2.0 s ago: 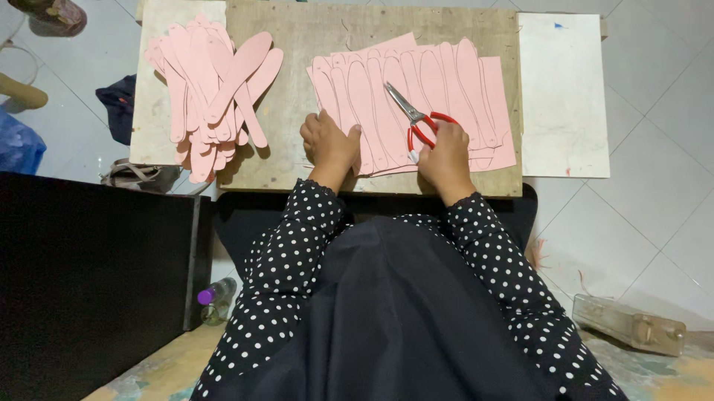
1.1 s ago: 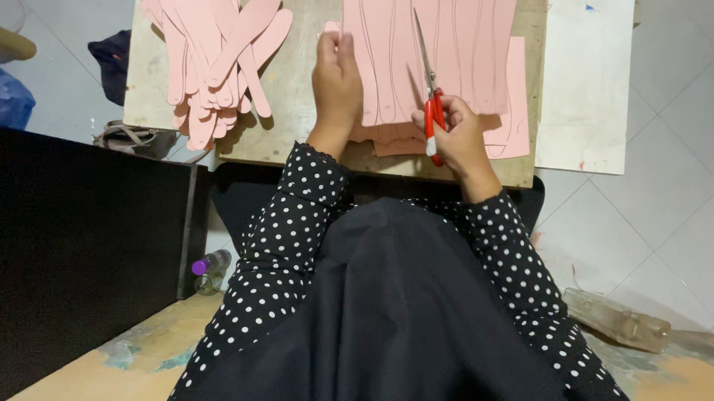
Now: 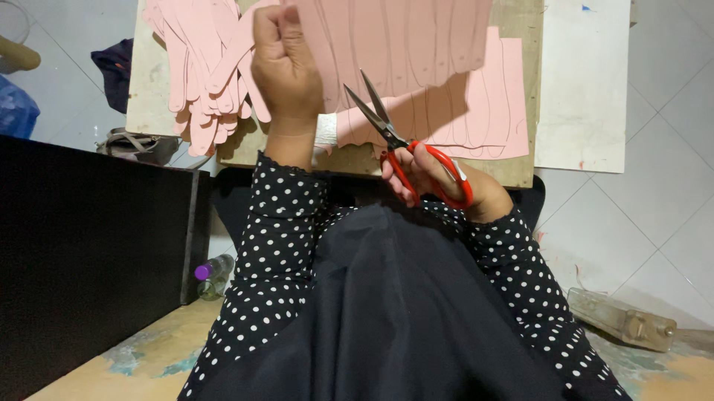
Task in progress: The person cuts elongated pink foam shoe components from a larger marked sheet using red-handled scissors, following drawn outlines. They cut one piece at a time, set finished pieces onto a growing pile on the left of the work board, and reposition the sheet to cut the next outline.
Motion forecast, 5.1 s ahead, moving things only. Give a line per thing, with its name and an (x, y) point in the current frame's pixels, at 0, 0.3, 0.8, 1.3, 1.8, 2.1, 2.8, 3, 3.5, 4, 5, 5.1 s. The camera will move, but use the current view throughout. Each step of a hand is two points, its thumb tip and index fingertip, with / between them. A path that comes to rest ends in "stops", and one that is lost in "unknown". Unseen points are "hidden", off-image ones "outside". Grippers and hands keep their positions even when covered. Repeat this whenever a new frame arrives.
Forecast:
red-handled scissors: (398, 143) (396, 143) (406, 138) (394, 152) (399, 151) (397, 157) (407, 170) (404, 168) (401, 154) (408, 147) (422, 134) (421, 131)
large pink sheet with drawn outlines: (390, 42) (391, 45) (394, 47) (393, 42) (385, 51) (398, 48) (427, 75) (412, 71) (416, 49) (412, 53) (503, 65) (506, 65)
left hand: (291, 14)/(300, 26) (310, 24)/(309, 34) (314, 24)/(313, 40) (286, 16)/(295, 38) (280, 15)/(292, 23) (293, 19)/(304, 23) (310, 20)/(327, 2) (307, 13)/(323, 15) (345, 29)/(344, 27) (336, 31)/(332, 52) (383, 60)/(387, 84) (380, 56)/(382, 84)
right hand: (418, 142)/(388, 178) (419, 142)/(387, 184) (439, 138)/(389, 178) (417, 154)/(389, 186) (428, 150)/(388, 190) (421, 158)/(391, 194) (442, 177)/(396, 203) (430, 172)/(395, 200) (424, 154)/(391, 189) (445, 148)/(387, 184) (407, 164)/(391, 158) (408, 163)/(392, 154)

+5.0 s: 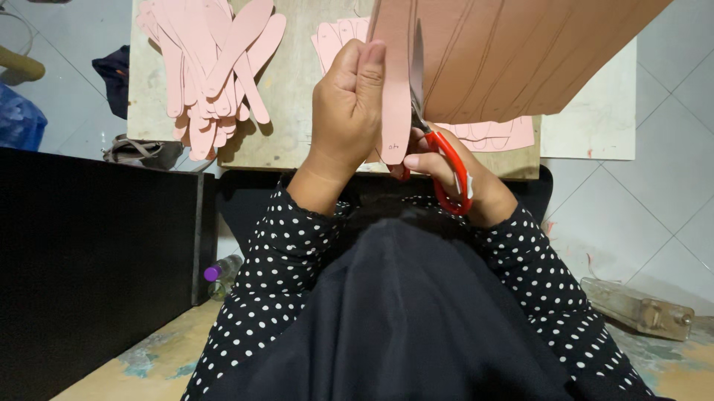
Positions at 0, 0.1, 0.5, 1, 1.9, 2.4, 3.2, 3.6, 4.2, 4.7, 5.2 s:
red-handled scissors: (424, 127) (422, 124) (426, 125) (426, 128) (424, 136) (432, 144) (442, 148) (447, 160) (425, 76) (412, 63) (425, 61)
large pink sheet with drawn outlines: (508, 50) (511, 49) (516, 43) (518, 42) (514, 41) (524, 46) (536, 45) (535, 42) (511, 33) (504, 32) (515, 23)
elongated pink shoe piece: (395, 84) (394, 83) (402, 78) (402, 75) (400, 82) (410, 83) (419, 82) (419, 80) (413, 92) (406, 88) (417, 95)
left hand: (380, 51)/(385, 77) (376, 47)/(380, 77) (385, 48)/(390, 79) (384, 48)/(389, 77) (384, 37)/(385, 63) (393, 39)/(391, 65) (407, 46)/(402, 72) (405, 39)/(403, 68) (400, 23)/(396, 54) (387, 17)/(389, 50) (399, 19)/(400, 57)
right hand: (410, 159)/(393, 154) (410, 158)/(394, 149) (408, 146)/(394, 150) (415, 145)/(402, 152) (407, 152)/(400, 148) (414, 150)/(398, 149) (412, 145)/(405, 151) (409, 145)/(407, 149) (408, 146)/(400, 141) (410, 138)/(400, 143) (404, 136)/(402, 138)

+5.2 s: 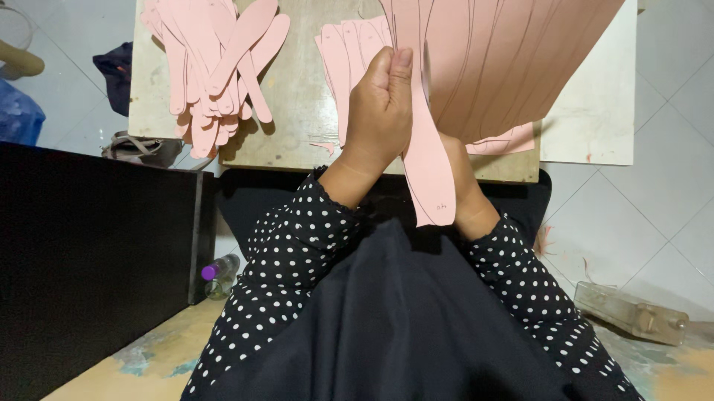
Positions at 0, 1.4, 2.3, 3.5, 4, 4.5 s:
red-handled scissors: (427, 84) (412, 60) (419, 70) (434, 118) (435, 124) (436, 124)
large pink sheet with drawn outlines: (508, 58) (473, 60) (486, 68) (512, 72) (523, 79) (527, 83)
elongated pink shoe piece: (419, 117) (417, 124) (422, 141) (428, 164) (422, 172) (415, 176)
left hand: (405, 51)/(405, 82) (395, 41)/(399, 62) (403, 51)/(404, 87) (417, 75)/(413, 105) (419, 79)/(427, 96) (419, 81)/(423, 105)
right hand: (406, 152)/(404, 152) (406, 145)/(406, 161) (409, 140)/(403, 151) (413, 141)/(412, 150) (412, 137)/(411, 144) (421, 138)/(412, 141)

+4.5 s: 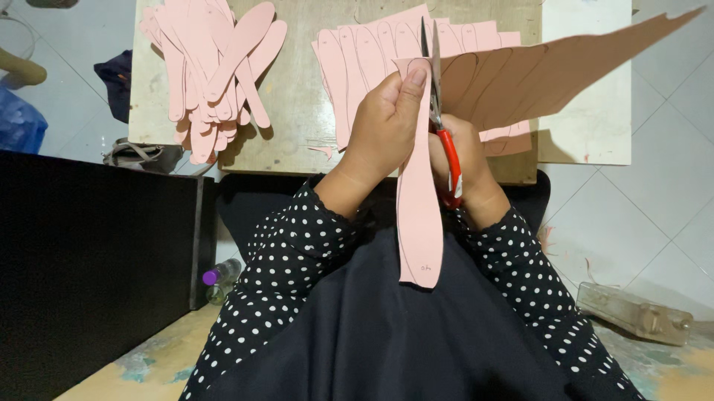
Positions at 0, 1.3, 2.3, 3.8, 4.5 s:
red-handled scissors: (437, 120) (454, 89) (447, 101) (442, 94) (412, 100)
large pink sheet with drawn outlines: (530, 76) (538, 69) (514, 118) (489, 63) (489, 63)
elongated pink shoe piece: (417, 173) (403, 112) (348, 120) (345, 5) outside
left hand: (419, 75)/(424, 101) (410, 106)/(425, 97) (399, 70)/(407, 54) (368, 47)/(375, 55) (380, 38)/(380, 39)
right hand: (422, 134)/(414, 138) (435, 100)/(432, 119) (428, 116)/(423, 130) (411, 104)/(408, 113) (390, 120)/(382, 120)

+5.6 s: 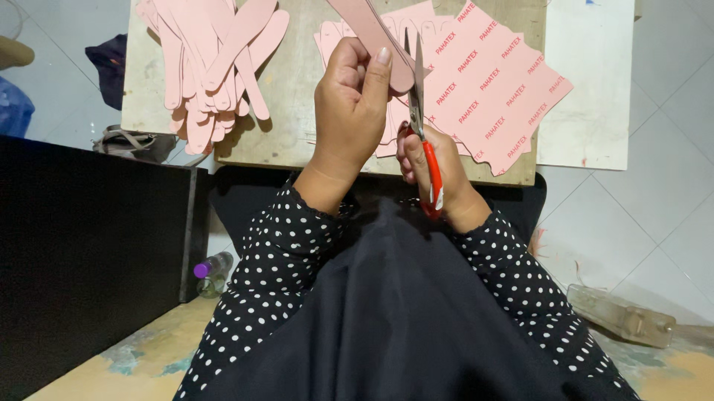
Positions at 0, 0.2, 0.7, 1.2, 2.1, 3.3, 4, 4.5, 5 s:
red-handled scissors: (418, 125) (416, 126) (412, 125) (418, 128) (425, 132) (423, 139) (422, 139) (425, 143) (427, 145)
elongated pink shoe piece: (357, 13) (360, 14) (382, 7) (384, 13) (399, 22) (401, 40) (397, 39) (403, 46) (406, 50)
left hand: (385, 52)/(386, 60) (384, 52)/(385, 62) (391, 53)/(390, 62) (396, 61)/(390, 75) (406, 72)/(397, 88) (403, 71)/(395, 84) (401, 74)/(398, 86) (407, 80)/(404, 90) (408, 82)/(407, 92)
right hand: (411, 137)/(403, 154) (409, 140)/(404, 159) (410, 141)/(396, 157) (414, 140)/(403, 163) (416, 142)/(408, 161) (406, 156)/(403, 163) stops

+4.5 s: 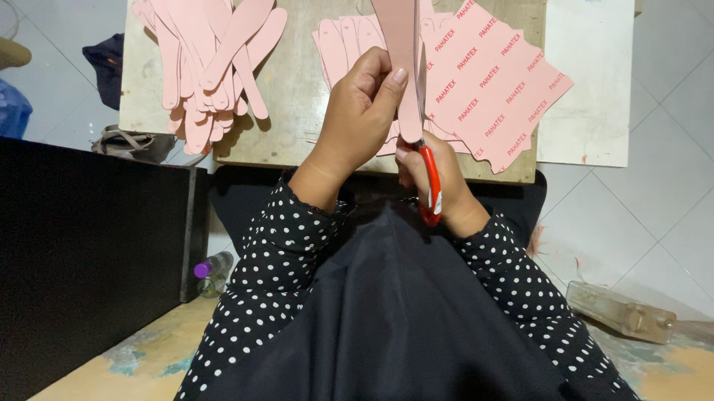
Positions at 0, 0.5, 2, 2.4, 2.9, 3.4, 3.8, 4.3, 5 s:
red-handled scissors: (423, 138) (426, 140) (432, 164) (432, 165) (433, 176) (432, 187) (434, 189) (413, 102) (419, 93)
elongated pink shoe piece: (399, 38) (402, 42) (396, 56) (393, 63) (395, 68) (398, 73) (401, 73) (393, 85) (403, 92)
left hand: (403, 73)/(401, 84) (405, 75)/(404, 86) (401, 70)/(396, 86) (388, 59)/(384, 73) (396, 66)/(401, 64) (398, 71)/(403, 72) (402, 73)/(408, 75) (386, 56)/(391, 60) (398, 68)/(402, 72)

